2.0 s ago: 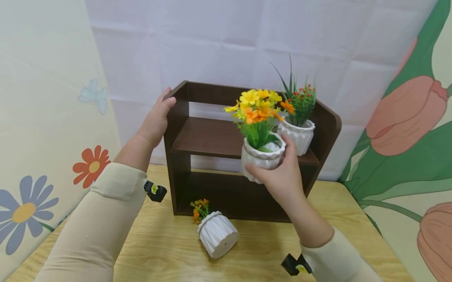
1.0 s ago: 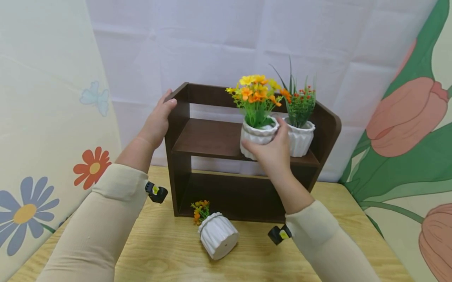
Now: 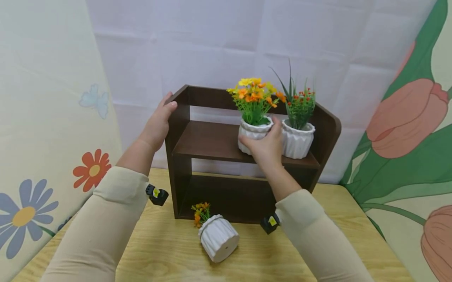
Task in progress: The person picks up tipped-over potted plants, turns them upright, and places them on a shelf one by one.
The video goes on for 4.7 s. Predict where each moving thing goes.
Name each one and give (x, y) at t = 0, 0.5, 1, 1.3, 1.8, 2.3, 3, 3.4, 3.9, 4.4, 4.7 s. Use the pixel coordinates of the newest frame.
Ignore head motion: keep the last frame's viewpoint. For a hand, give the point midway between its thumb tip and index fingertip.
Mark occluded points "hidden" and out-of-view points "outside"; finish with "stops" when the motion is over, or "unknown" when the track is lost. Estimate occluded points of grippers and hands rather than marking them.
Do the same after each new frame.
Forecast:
right hand: (248, 125) (247, 124) (248, 124) (248, 125) (248, 125) (249, 126) (253, 133) (252, 138) (248, 147) (242, 156) (239, 163)

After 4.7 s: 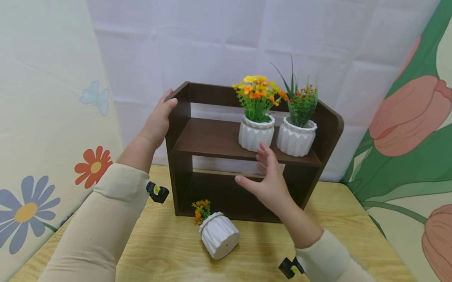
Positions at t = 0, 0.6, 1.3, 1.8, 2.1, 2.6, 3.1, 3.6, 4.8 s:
right hand: (241, 159) (235, 171) (223, 189) (217, 200) (213, 205) (207, 213) (203, 218) (201, 222) (203, 226)

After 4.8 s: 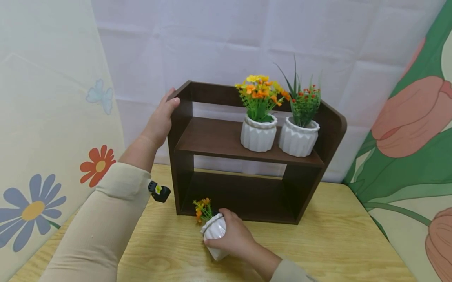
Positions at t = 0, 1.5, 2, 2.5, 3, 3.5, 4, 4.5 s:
white pot with sparse yellow and orange flowers: (218, 231) (225, 235) (228, 237) (232, 239) (238, 244) (240, 247) (241, 248) (242, 243)
right hand: (205, 226) (218, 232) (223, 233) (226, 236) (232, 241) stops

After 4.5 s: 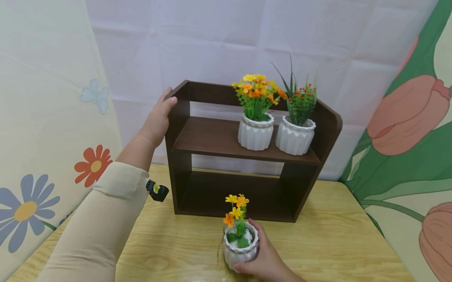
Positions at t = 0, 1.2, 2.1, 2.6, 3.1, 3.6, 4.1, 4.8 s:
white pot with sparse yellow and orange flowers: (241, 241) (229, 189) (216, 134) (214, 125) (213, 120) stops
right hand: (234, 241) (223, 189) (210, 132) (207, 121) (206, 116) stops

